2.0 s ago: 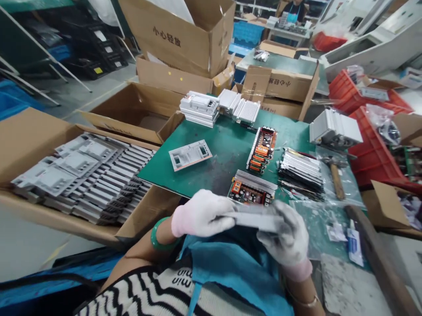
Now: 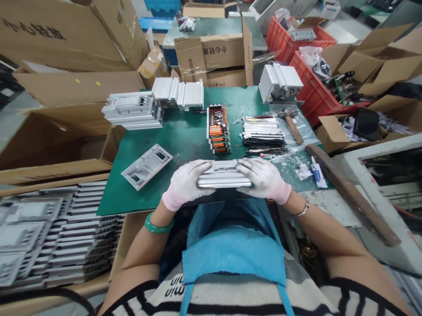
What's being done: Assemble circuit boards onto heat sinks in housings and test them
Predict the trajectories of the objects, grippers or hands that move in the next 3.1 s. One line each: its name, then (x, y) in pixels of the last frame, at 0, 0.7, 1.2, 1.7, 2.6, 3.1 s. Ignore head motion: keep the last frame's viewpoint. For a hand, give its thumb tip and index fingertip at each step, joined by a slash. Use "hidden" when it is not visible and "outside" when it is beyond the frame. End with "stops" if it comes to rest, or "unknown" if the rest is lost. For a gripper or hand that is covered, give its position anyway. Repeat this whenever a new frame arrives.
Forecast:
grey plastic housing cover: (224, 171) (222, 189) (223, 190) (229, 186) (211, 178) (218, 172)
aluminium heat sink with orange circuit board: (224, 179) (222, 180) (225, 181) (234, 177) (214, 168) (216, 163)
left hand: (216, 189)/(211, 166) (210, 206)/(202, 176) (214, 211)/(199, 172) unknown
right hand: (237, 188)/(234, 168) (222, 202)/(210, 193) (225, 199)/(213, 186) (225, 197)/(222, 186) (224, 196)/(238, 168) (224, 189)/(234, 165)

